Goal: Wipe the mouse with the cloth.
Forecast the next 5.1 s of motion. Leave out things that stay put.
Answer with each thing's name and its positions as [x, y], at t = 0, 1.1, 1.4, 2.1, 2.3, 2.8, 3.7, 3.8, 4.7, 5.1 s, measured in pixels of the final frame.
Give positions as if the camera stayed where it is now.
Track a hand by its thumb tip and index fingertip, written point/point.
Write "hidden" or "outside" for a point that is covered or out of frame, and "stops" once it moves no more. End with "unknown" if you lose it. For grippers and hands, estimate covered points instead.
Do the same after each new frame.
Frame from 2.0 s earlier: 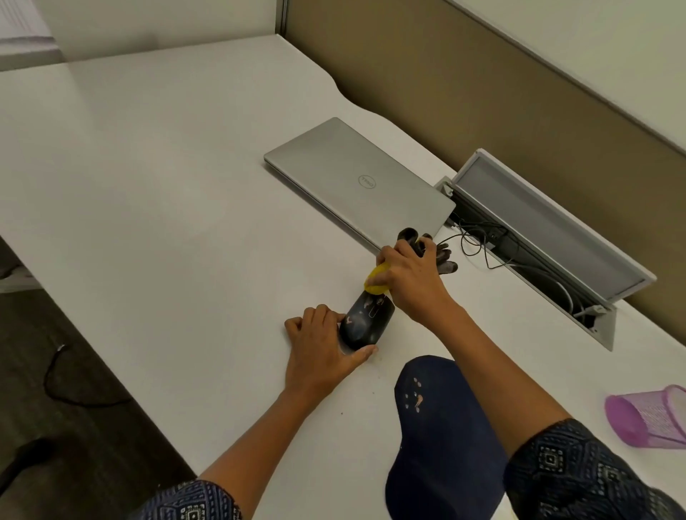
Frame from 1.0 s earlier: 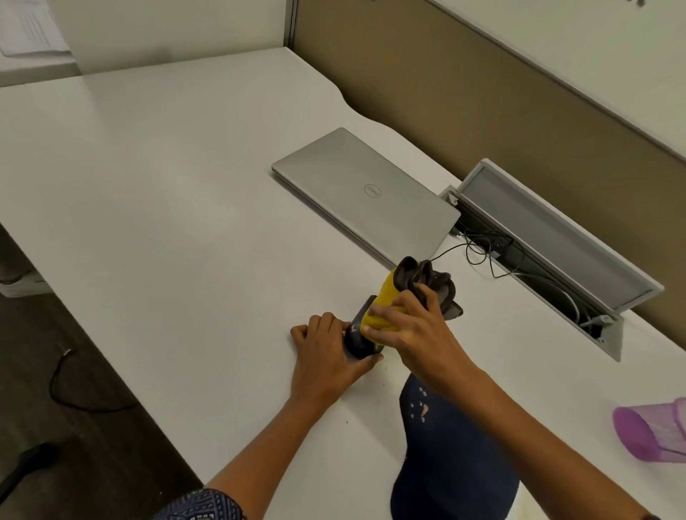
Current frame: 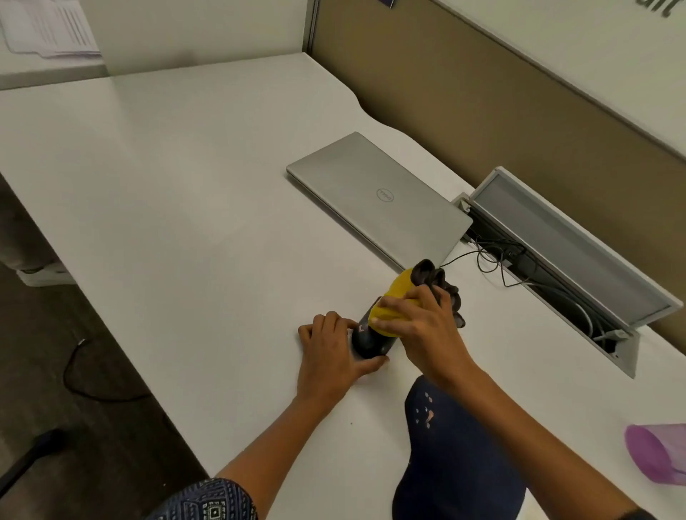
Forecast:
yellow and gray cloth: [414, 294] [409, 289] [391, 290] [386, 300] [405, 296] [421, 298] [414, 287] [411, 300] [418, 312] [411, 288]
right hand: [391, 333]/[375, 320] [387, 312]/[372, 305] [363, 336]/[353, 327] [368, 351]/[354, 351] [390, 335]/[375, 328] [410, 333]/[393, 323] [396, 319]/[382, 307] [395, 335]/[379, 320] [396, 343]/[380, 326] [391, 317]/[376, 307]

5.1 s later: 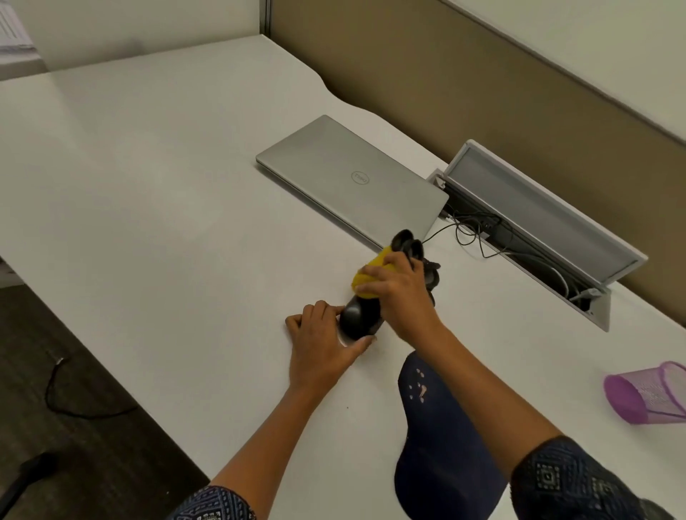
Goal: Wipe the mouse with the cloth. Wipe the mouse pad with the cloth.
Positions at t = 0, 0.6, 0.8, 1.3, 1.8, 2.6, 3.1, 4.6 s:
yellow and gray cloth: [394, 266] [392, 300] [390, 271] [428, 292] [427, 281] [403, 261] [522, 329] [462, 389]
left hand: [373, 333]/[345, 316] [360, 324]/[345, 315] [372, 331]/[344, 316] [373, 333]/[343, 315] [374, 335]/[344, 317] [376, 337]/[347, 318] [375, 334]/[331, 292] [427, 449]/[404, 354]
right hand: [377, 296]/[362, 288] [367, 349]/[353, 342] [373, 308]/[359, 296] [415, 329]/[394, 310] [401, 302]/[386, 291] [382, 286]/[366, 277] [499, 327]/[511, 296] [447, 402]/[428, 373]

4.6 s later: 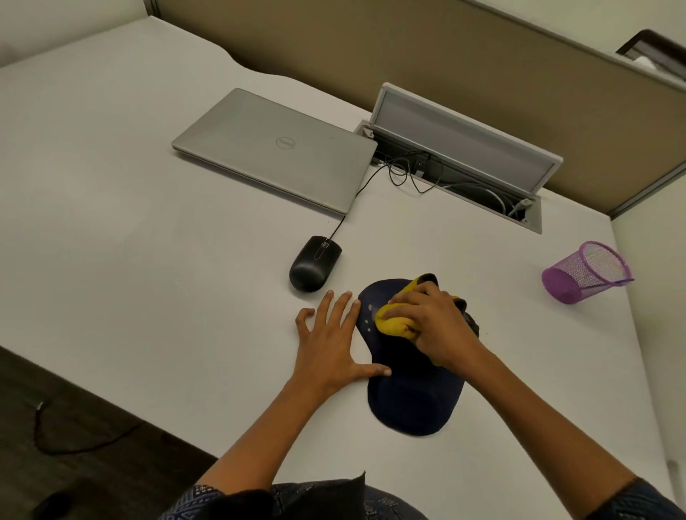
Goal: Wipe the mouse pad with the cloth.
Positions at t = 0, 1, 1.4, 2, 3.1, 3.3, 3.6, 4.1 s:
yellow and gray cloth: [413, 311] [403, 308] [396, 307] [401, 307] [396, 294] [410, 323] [391, 328] [407, 318]
right hand: [403, 326]/[381, 305] [388, 317]/[376, 299] [390, 321]/[371, 306] [393, 316]/[374, 303] [387, 303]/[368, 292] [406, 332]/[384, 323] [388, 337]/[370, 326] [398, 320]/[378, 309]

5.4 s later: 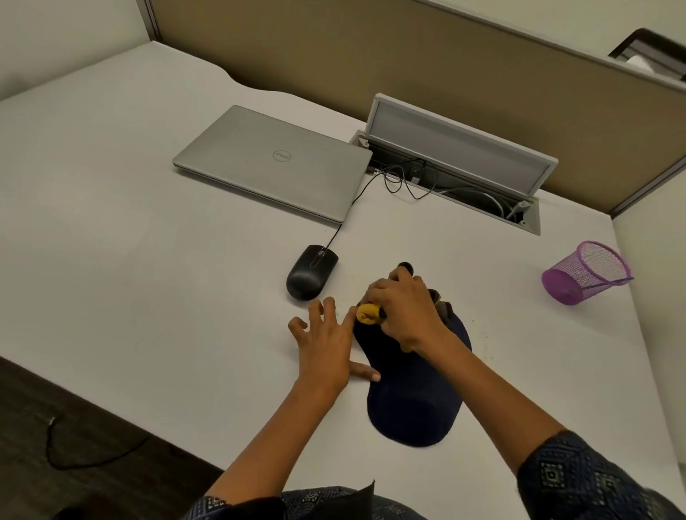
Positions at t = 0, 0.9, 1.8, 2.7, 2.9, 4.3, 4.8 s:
yellow and gray cloth: [392, 307] [395, 302] [403, 346] [437, 291] [369, 308] [433, 359] [423, 369]
right hand: [378, 318]/[361, 306] [385, 304]/[368, 291] [394, 348]/[377, 332] [440, 279]/[441, 272] [369, 301]/[366, 286] [429, 347]/[426, 332] [430, 356]/[421, 347]

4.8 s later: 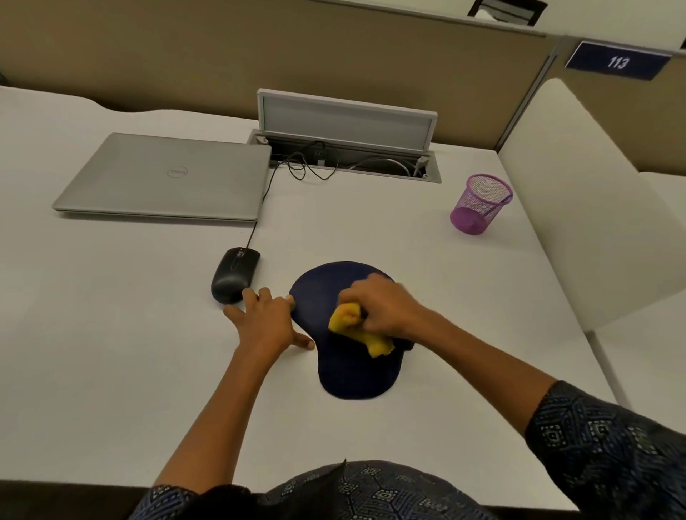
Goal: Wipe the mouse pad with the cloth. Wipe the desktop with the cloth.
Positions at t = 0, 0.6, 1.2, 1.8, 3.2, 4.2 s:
yellow and gray cloth: [362, 328] [388, 289] [394, 271] [386, 260] [394, 247] [466, 248]
left hand: [314, 339]/[292, 302] [329, 335]/[299, 312] [330, 334]/[302, 310] [329, 334]/[300, 308] [304, 308]/[297, 300] [357, 256]/[362, 250]
right hand: [365, 314]/[355, 309] [389, 275]/[386, 266] [386, 260]/[380, 251] [379, 252]/[376, 241] [379, 224]/[391, 212] [460, 225]/[471, 213]

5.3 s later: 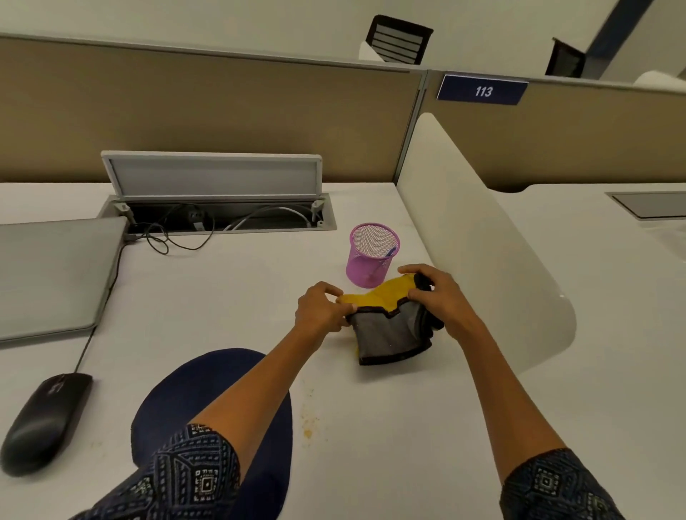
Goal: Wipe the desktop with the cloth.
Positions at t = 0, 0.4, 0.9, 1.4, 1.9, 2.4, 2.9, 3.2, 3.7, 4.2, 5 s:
yellow and gray cloth: [390, 319] [387, 319] [404, 310] [398, 314] [398, 314] [398, 314] [398, 314] [386, 321] [392, 320] [383, 310] [340, 287]
navy blue mouse pad: [220, 429] [220, 429] [220, 429] [230, 439] [220, 414] [220, 295] [226, 297] stops
left hand: [356, 305]/[341, 294] [339, 303]/[343, 295] [258, 326]/[274, 317] [184, 394]/[160, 379] [156, 345]/[162, 342] [168, 235]/[175, 231] [197, 276]/[198, 270] [208, 314]/[219, 297] [223, 356]/[227, 320] [224, 358]/[225, 321] [215, 353]/[223, 320]
right hand: [408, 295]/[398, 273] [416, 294]/[417, 271] [347, 325]/[336, 319] [261, 381]/[272, 362] [270, 349]/[267, 338] [269, 256]/[271, 251] [289, 249]/[290, 243] [369, 311]/[364, 289] [386, 320]/[365, 283] [367, 305]/[367, 283] [334, 279]/[317, 251]

